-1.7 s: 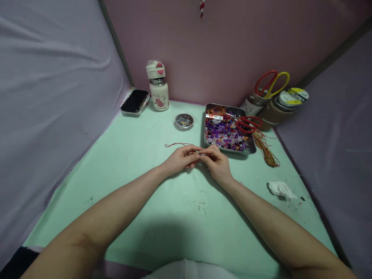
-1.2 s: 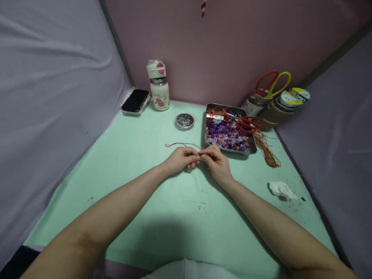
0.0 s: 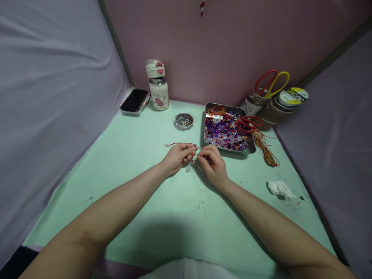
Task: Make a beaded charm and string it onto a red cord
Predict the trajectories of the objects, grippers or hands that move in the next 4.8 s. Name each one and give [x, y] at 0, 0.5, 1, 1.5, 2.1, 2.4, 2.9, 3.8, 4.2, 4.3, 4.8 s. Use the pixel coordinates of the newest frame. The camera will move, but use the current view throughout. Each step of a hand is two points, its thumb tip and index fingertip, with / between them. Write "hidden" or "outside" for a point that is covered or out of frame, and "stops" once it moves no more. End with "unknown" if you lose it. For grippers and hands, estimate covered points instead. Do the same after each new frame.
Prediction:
right hand: [200, 157]/[198, 157] [197, 158]/[195, 159] [205, 152]/[203, 150] [205, 151]/[202, 153] [205, 152]/[205, 156] [204, 153]/[205, 158] [204, 153]/[204, 157] [204, 153]/[203, 158] [203, 154]/[203, 157] [203, 154]/[202, 157] [203, 153]/[201, 154]

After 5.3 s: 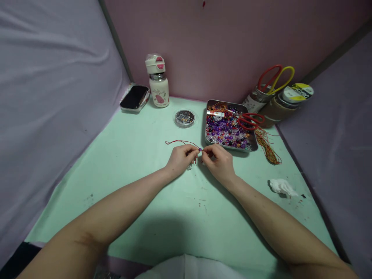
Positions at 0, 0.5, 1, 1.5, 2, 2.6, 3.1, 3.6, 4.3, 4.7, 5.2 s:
red cord with purple bead and charm: [200, 150] [200, 150] [199, 150] [199, 151] [200, 151] [198, 149] [193, 143] [193, 142] [194, 144] [198, 147] [200, 149]
left hand: [199, 151]/[200, 155] [199, 152]/[200, 156] [198, 151]/[199, 155] [198, 151]/[199, 155] [198, 152]/[199, 157] [197, 150]/[199, 154] [194, 144]/[194, 146] [193, 143]/[193, 145] [197, 146]/[196, 147] [200, 149]/[199, 151] [200, 150]/[199, 153]
right hand: [205, 152]/[204, 155] [205, 152]/[204, 155] [204, 153]/[203, 154] [204, 153]/[203, 155] [204, 153]/[202, 156] [204, 153]/[202, 153] [199, 152]/[196, 153] [196, 151]/[197, 157] [204, 155]/[204, 155] [207, 151]/[205, 152] [205, 152]/[205, 156]

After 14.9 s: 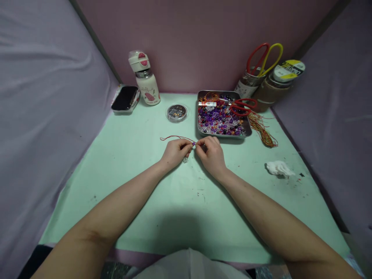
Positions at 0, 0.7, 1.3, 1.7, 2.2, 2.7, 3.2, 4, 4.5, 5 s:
right hand: [199, 145]/[197, 148] [198, 145]/[197, 148] [198, 146]/[197, 144] [198, 146]/[198, 147] [199, 146]/[198, 148] [198, 146]/[197, 148] [200, 145]/[198, 144] [214, 157]/[209, 157] [243, 126]/[236, 130] [238, 126]/[231, 130]

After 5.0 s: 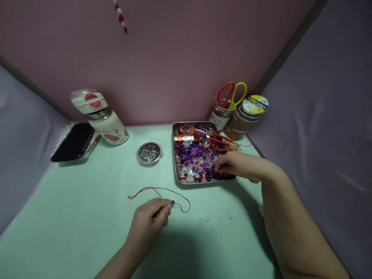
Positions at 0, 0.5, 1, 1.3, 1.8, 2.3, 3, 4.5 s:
right hand: [223, 170]/[216, 176] [206, 168]/[195, 171] [227, 170]/[219, 177] [212, 169]/[203, 172] [216, 155]/[208, 154] [221, 167]/[215, 171] [236, 169]/[229, 175] [204, 166]/[189, 162]

